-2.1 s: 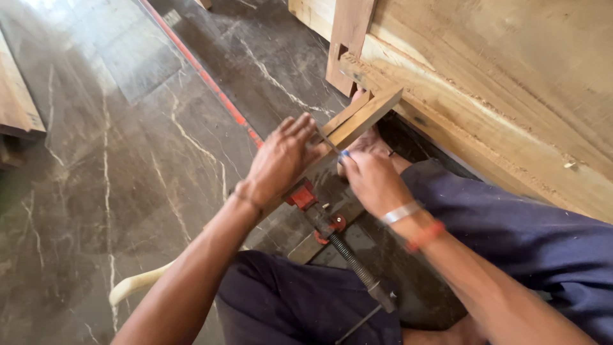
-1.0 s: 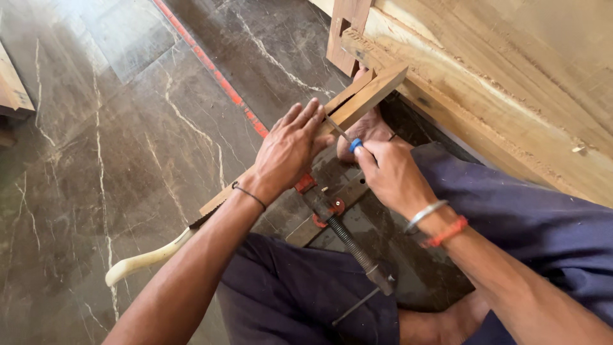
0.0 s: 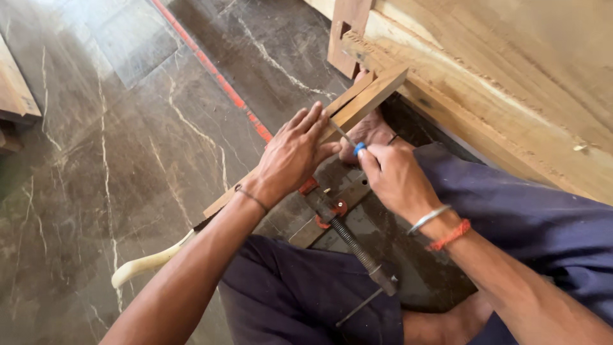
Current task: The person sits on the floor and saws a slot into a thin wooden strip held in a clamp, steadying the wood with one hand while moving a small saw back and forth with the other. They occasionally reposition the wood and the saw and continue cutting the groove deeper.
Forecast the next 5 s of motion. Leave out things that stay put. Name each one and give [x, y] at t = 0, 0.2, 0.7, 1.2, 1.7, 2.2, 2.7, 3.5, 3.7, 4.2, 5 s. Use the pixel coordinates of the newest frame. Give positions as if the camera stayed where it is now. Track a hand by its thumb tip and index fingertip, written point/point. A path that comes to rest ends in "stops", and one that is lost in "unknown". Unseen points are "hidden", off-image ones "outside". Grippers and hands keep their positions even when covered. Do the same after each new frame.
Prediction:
small blue-handled metal file: [358, 148] [329, 118] [331, 121] [342, 132] [328, 119] [330, 120] [340, 128] [343, 141] [349, 148] [350, 145] [352, 143]
left hand: [333, 148]/[318, 115] [319, 115]/[305, 88] [318, 116]/[305, 90] [323, 128]/[310, 100] [316, 116]/[301, 90] [318, 114]/[306, 91] [313, 119]/[307, 92] [323, 130]/[313, 102] [324, 142]/[313, 113] [326, 143]/[316, 118] [330, 144]/[320, 113]
right hand: [362, 152]/[369, 163] [330, 116]/[339, 130] [329, 119]/[340, 132] [340, 133]/[345, 148] [329, 118]/[337, 128] [332, 119]/[341, 134] [344, 130]/[350, 141] [346, 143]/[350, 156] [352, 151]/[357, 161] stops

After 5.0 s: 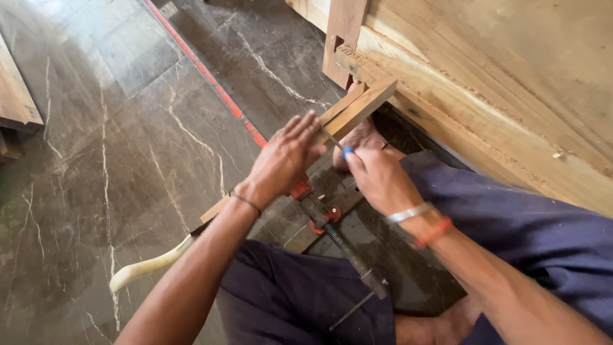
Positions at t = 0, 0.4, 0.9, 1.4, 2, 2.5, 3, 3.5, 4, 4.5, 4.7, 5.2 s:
small blue-handled metal file: [346, 150] [334, 138] [334, 138] [337, 140] [349, 153] [337, 131] [348, 152] [351, 157] [352, 157] [353, 158] [327, 131] [339, 142]
left hand: [324, 152]/[316, 122] [317, 135]/[307, 109] [317, 138]/[311, 113] [320, 135]/[309, 109] [327, 150]/[319, 125] [309, 129]/[304, 103] [327, 150]/[319, 118] [326, 149]/[321, 121] [326, 152]/[319, 124] [327, 151]/[324, 128] [313, 127]/[308, 109] [313, 131]/[310, 112]
right hand: [349, 156]/[353, 167] [334, 140]/[341, 151] [337, 140]/[345, 158] [337, 140]/[345, 158] [352, 155]/[358, 167] [340, 133]/[346, 135] [352, 156]/[345, 144] [353, 155]/[344, 142] [354, 155]/[346, 143] [357, 158]/[348, 146] [333, 131]/[325, 125] [342, 141]/[333, 132]

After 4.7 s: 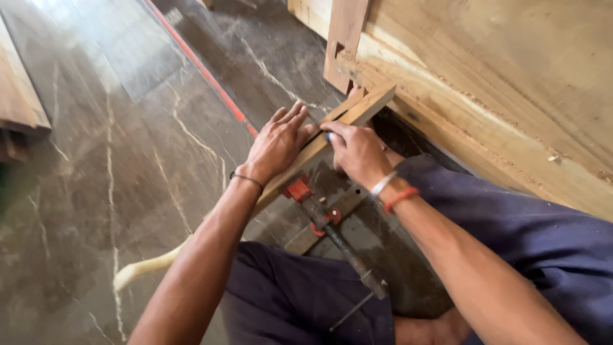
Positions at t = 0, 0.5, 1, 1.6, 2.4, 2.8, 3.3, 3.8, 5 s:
small blue-handled metal file: [328, 135] [339, 146] [323, 132] [329, 134] [341, 150] [349, 156] [349, 156] [336, 139] [320, 138]
left hand: [314, 131]/[309, 113] [314, 135]/[311, 116] [309, 124]/[303, 106] [310, 124]/[307, 105] [322, 146]/[318, 121] [324, 153]/[322, 133] [326, 153]/[319, 130] [312, 134]/[309, 111] [302, 127]/[299, 107]
right hand: [334, 135]/[326, 129] [342, 145]/[334, 135] [323, 129]/[317, 124] [329, 131]/[323, 123] [345, 150]/[339, 139] [353, 156]/[345, 144] [354, 156]/[346, 146] [344, 142]/[336, 135] [320, 132]/[315, 127]

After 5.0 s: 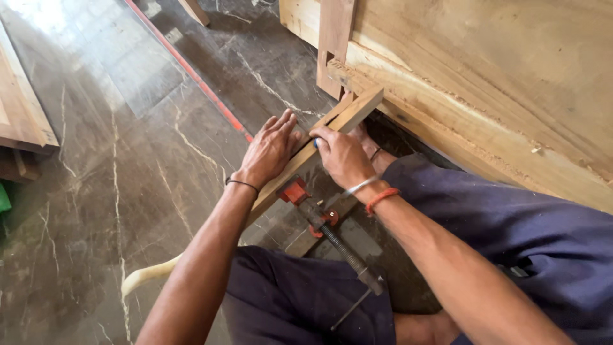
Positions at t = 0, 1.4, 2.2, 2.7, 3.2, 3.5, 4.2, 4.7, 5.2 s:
small blue-handled metal file: [315, 143] [322, 145] [337, 159] [333, 154] [328, 144] [341, 158] [326, 145] [321, 140] [329, 147]
left hand: [298, 133]/[295, 114] [305, 137]/[302, 119] [315, 155]/[311, 135] [315, 149]/[308, 127] [305, 138]/[300, 115] [318, 154]/[313, 129] [308, 141]/[306, 127] [307, 138]/[308, 123] [309, 140]/[305, 116]
right hand: [315, 137]/[310, 132] [323, 139]/[318, 137] [342, 157]/[334, 150] [337, 154]/[330, 147] [332, 144]/[327, 137] [345, 157]/[338, 148] [329, 143]/[325, 140] [321, 135]/[316, 130] [331, 142]/[326, 134]

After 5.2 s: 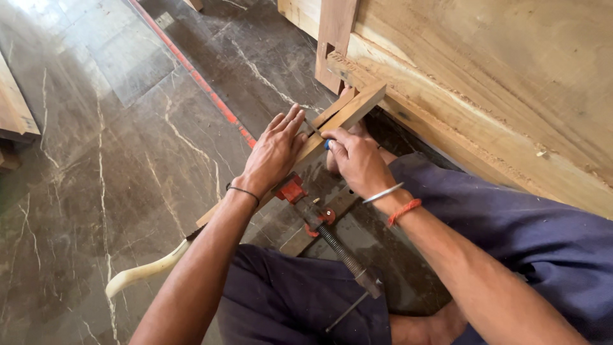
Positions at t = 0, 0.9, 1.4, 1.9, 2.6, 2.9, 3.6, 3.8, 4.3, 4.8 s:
small blue-handled metal file: [327, 144] [326, 143] [328, 141] [329, 144] [343, 158] [325, 139] [344, 158] [321, 134] [330, 140] [333, 147]
left hand: [306, 135]/[302, 110] [305, 144]/[305, 130] [307, 133]/[303, 109] [306, 135]/[303, 113] [317, 150]/[316, 129] [304, 126]/[301, 108] [319, 148]/[317, 126] [304, 131]/[305, 118] [306, 130]/[305, 108] [310, 142]/[307, 117]
right hand: [330, 139]/[324, 130] [329, 142]/[325, 136] [331, 139]/[325, 130] [333, 142]/[327, 135] [345, 155]/[338, 146] [328, 136]/[324, 130] [348, 155]/[341, 146] [324, 131]/[321, 125] [333, 143]/[329, 131] [336, 147]/[332, 136]

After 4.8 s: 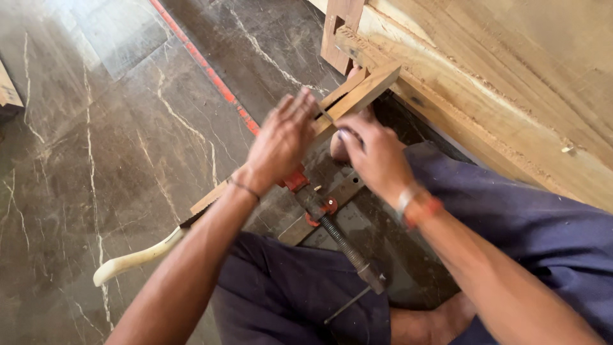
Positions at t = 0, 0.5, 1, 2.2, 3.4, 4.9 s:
small blue-handled metal file: [339, 132] [339, 129] [333, 125] [341, 137] [332, 125] [329, 119]
left hand: [314, 126]/[311, 99] [313, 122]/[311, 99] [307, 126]/[307, 114] [311, 125]/[314, 105] [306, 116]/[306, 90] [306, 114]/[303, 88]
right hand: [342, 132]/[338, 121] [342, 130]/[337, 119] [336, 126]/[332, 119] [346, 140]/[340, 129] [335, 123]/[330, 113] [329, 115]/[325, 109]

